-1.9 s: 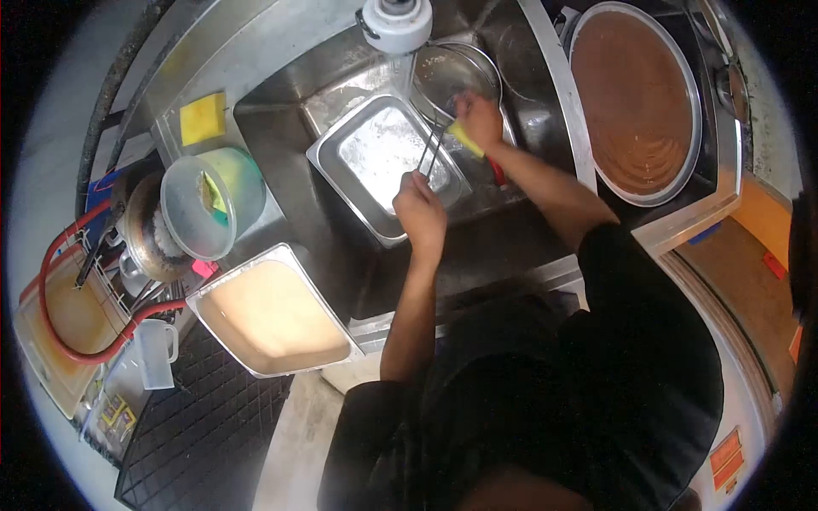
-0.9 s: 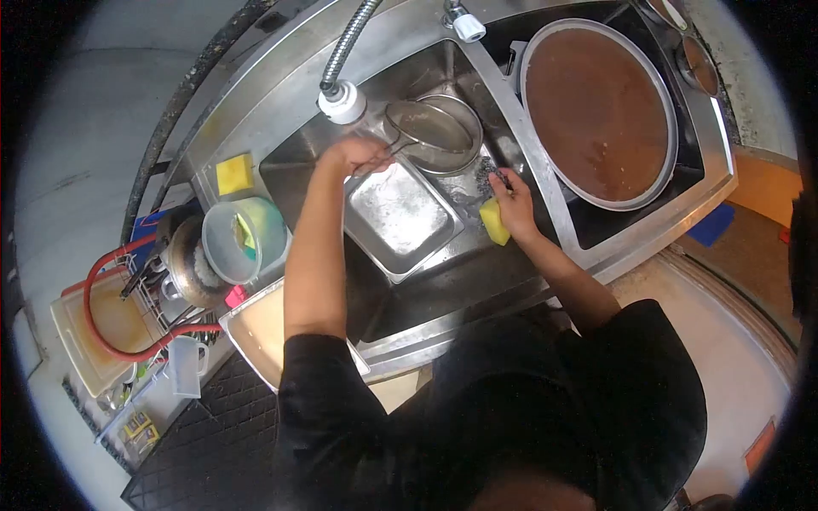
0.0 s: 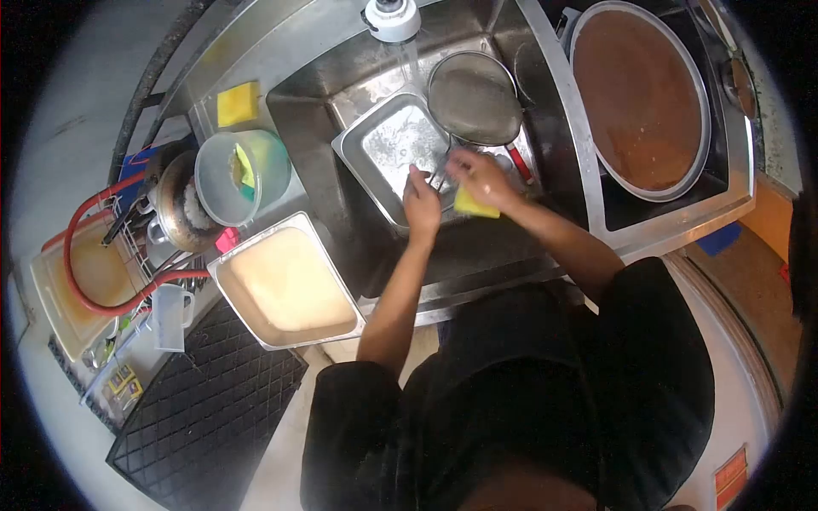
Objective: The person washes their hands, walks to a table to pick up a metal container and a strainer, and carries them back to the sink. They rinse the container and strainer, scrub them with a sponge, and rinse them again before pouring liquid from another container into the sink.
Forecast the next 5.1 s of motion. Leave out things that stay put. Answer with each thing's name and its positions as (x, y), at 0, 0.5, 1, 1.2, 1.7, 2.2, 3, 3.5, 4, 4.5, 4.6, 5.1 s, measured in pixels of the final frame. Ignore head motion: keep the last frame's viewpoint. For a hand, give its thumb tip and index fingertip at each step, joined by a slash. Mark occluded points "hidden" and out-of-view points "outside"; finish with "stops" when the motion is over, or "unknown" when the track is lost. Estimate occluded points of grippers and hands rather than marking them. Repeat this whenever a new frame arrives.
large mesh strainer with wire handle: (474, 102) (464, 85) (469, 68) (478, 61) (483, 77) (478, 50) (478, 139) (658, 118) (661, 117) (598, 139) (613, 151) (613, 152)
yellow sponge: (476, 203) (468, 168) (513, 195) (539, 202) (469, 131) (489, 125) (604, 228) (685, 229) (690, 241) (650, 212) (595, 213) (574, 137)
steel wool scrubber: (449, 164) (453, 131) (502, 152) (536, 150) (430, 96) (479, 75) (610, 172) (709, 200) (710, 211) (646, 149) (566, 162) (548, 89)
left hand: (417, 168)/(426, 173) (440, 171)/(442, 183) (424, 106)/(434, 108) (427, 51)/(436, 68) (362, 84)/(380, 86) (445, 53)/(444, 47) (398, 269)/(389, 282) (606, 176)/(599, 195) (605, 177)/(590, 201) (524, 223)/(506, 239) (529, 229)/(509, 241) (533, 222)/(512, 231)
right hand: (452, 167)/(456, 157) (451, 145)/(455, 142) (503, 153)/(507, 144) (534, 149)/(537, 143) (441, 95)/(442, 90) (474, 82)/(478, 76) (617, 173)/(608, 163) (717, 208)/(709, 198) (718, 217)/(710, 209) (653, 171)/(655, 146) (582, 177)/(581, 154) (561, 111)/(559, 105)

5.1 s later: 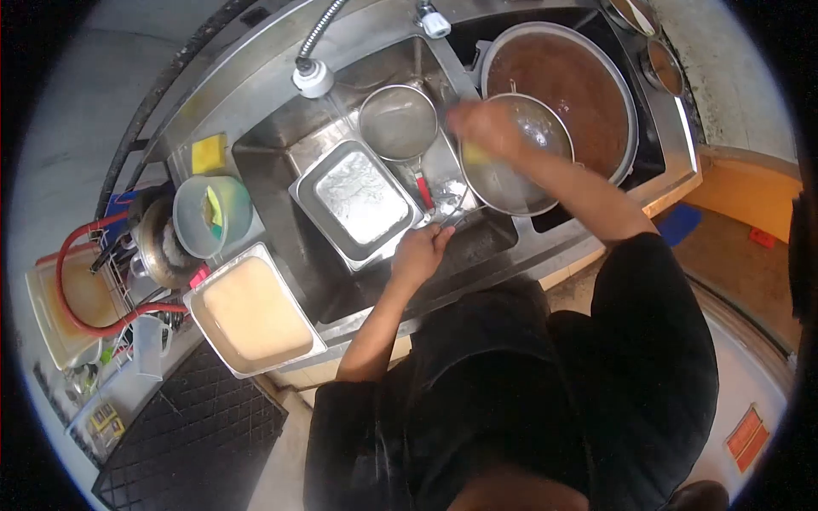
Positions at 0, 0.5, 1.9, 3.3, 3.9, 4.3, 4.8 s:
large mesh strainer with wire handle: (516, 156) (507, 139) (520, 117) (415, 171) (342, 166) (324, 162) (341, 145)
yellow sponge: (477, 151) (547, 97) (506, 221) (542, 174) (254, 191) (208, 225) (208, 225)
steel wool scrubber: (449, 115) (545, 55) (488, 172) (540, 130) (206, 168) (218, 222) (218, 222)
left hand: (451, 230)/(436, 242) (450, 223)/(434, 237) (467, 215)/(456, 216) (400, 268)/(400, 285) (369, 238)/(372, 243) (361, 242)/(364, 242) (407, 234)/(393, 214)
right hand: (461, 131)/(460, 126) (550, 65)/(557, 61) (503, 193)/(507, 178) (550, 131)/(544, 128) (185, 196)/(197, 174) (325, 95)/(317, 98) (357, 116)/(364, 130)

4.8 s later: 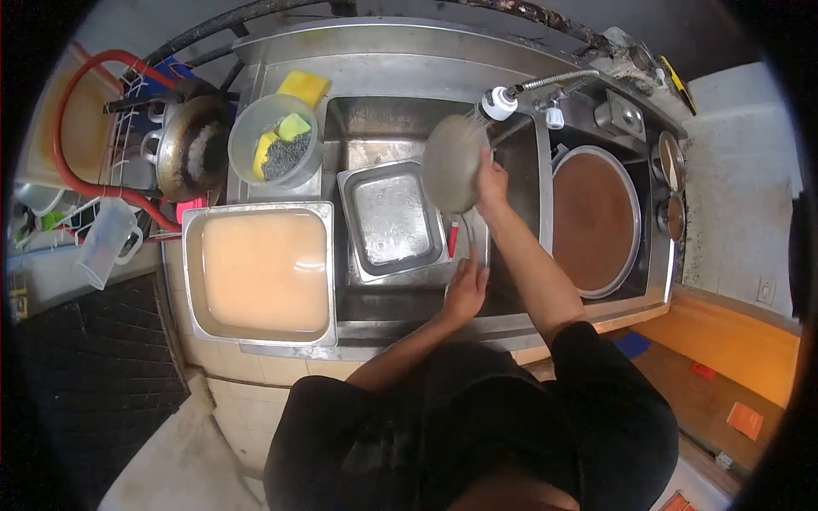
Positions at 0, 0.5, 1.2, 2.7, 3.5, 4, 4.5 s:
large mesh strainer with wire handle: (455, 164) (484, 164) (491, 182) (458, 137) (460, 139) (455, 154) (471, 131)
left hand: (474, 265)/(469, 243) (490, 138)/(471, 124) (452, 136)/(468, 148) (485, 130)/(464, 101) (502, 130)/(480, 109) (476, 112)/(450, 96) (417, 103)/(417, 113)
right hand: (482, 150)/(470, 164) (530, 151)/(512, 160) (553, 157)/(533, 169) (486, 175)/(505, 182) (485, 191)/(510, 187) (481, 193)/(507, 186) (494, 185)/(520, 185)

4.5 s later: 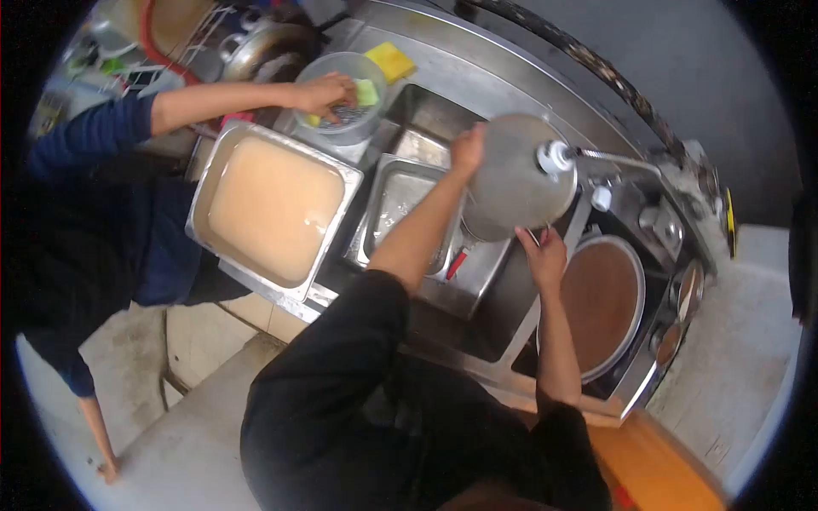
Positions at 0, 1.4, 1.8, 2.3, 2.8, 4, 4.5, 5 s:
large mesh strainer with wire handle: (520, 172) (521, 152) (534, 164) (515, 119) (480, 107) (410, 197) (397, 211) (403, 215)
mesh strainer with red handle: (487, 215) (487, 215) (487, 215) (487, 215) (487, 215) (509, 171) (498, 164) (504, 134)
left hand: (483, 124)/(480, 133) (461, 133)/(485, 135) (482, 145)/(508, 152) (520, 120)/(482, 103) (477, 146)/(470, 139) (411, 257)/(389, 214) (401, 267)/(388, 235) (403, 272)/(384, 237)
right hand: (516, 231)/(540, 243) (509, 198)/(517, 194) (522, 210)/(541, 202) (510, 185)/(520, 177) (493, 213)/(505, 202) (514, 274)/(521, 273) (502, 256)/(502, 270) (500, 228)/(510, 229)

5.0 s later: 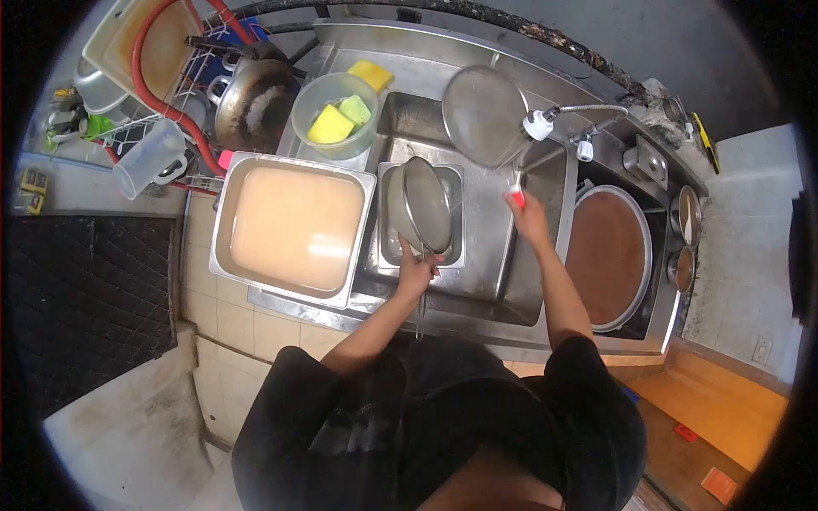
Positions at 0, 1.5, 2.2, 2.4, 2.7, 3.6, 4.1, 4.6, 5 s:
large mesh strainer with wire handle: (419, 206) (475, 226) (493, 241) (488, 248) (472, 262) (437, 249) (446, 71) (682, 256) (673, 346)
mesh strainer with red handle: (486, 116) (556, 208) (574, 213) (546, 188) (476, 176) (520, 176) (500, 182) (518, 243) (549, 260)
left hand: (432, 257)/(406, 230) (478, 263)/(471, 254) (486, 270)/(486, 269) (480, 282)/(483, 277) (462, 297)/(467, 290) (377, 359)/(378, 322) (413, 190)/(393, 155) (610, 312)/(623, 279) (648, 368)/(653, 356)
right hand: (506, 196)/(515, 196) (531, 292)/(534, 301) (539, 294)/(535, 306) (526, 279)/(522, 293) (476, 250)/(471, 264) (528, 245)/(529, 254) (508, 250)/(504, 258) (513, 301)/(508, 313) (549, 316)/(543, 319)

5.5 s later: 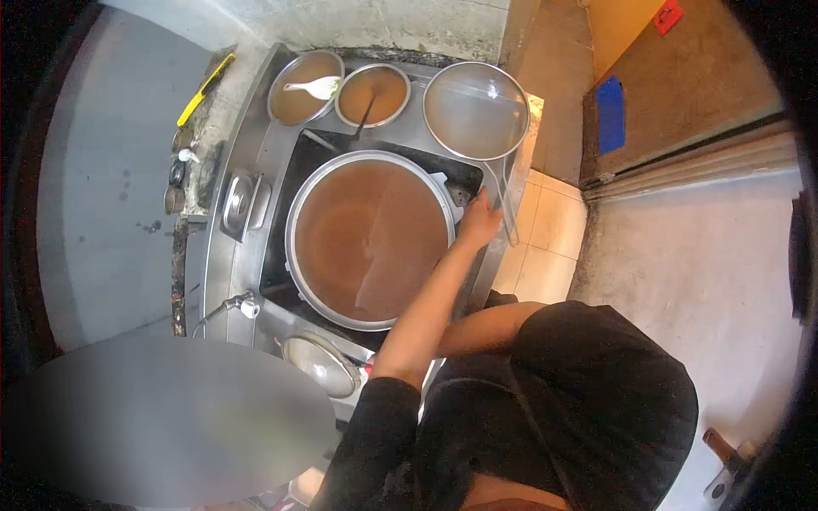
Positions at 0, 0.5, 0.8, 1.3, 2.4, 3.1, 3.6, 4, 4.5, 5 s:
mesh strainer with red handle: (320, 365) (292, 389) (282, 411) (303, 409) (293, 406) (296, 395) (301, 395) (300, 396) (291, 399) (296, 400)
yellow sponge: (273, 454) (273, 454) (273, 454) (275, 456) (280, 374) (287, 391) (293, 403) (304, 415) (317, 424) (305, 412)
left hand: (497, 214)/(483, 189) (320, 411)/(320, 408) (315, 423)/(322, 414) (331, 421)/(334, 419) (325, 435)/(338, 438) (331, 436)/(341, 441) stops
right hand: (386, 376)/(390, 371) (337, 406)/(344, 405) (319, 426)/(322, 420) (269, 470)/(262, 475) (273, 402)/(272, 393) (287, 411)/(285, 406) (290, 421)/(286, 413) (297, 425)/(295, 421) (301, 428)/(299, 425) (294, 424)/(293, 419)

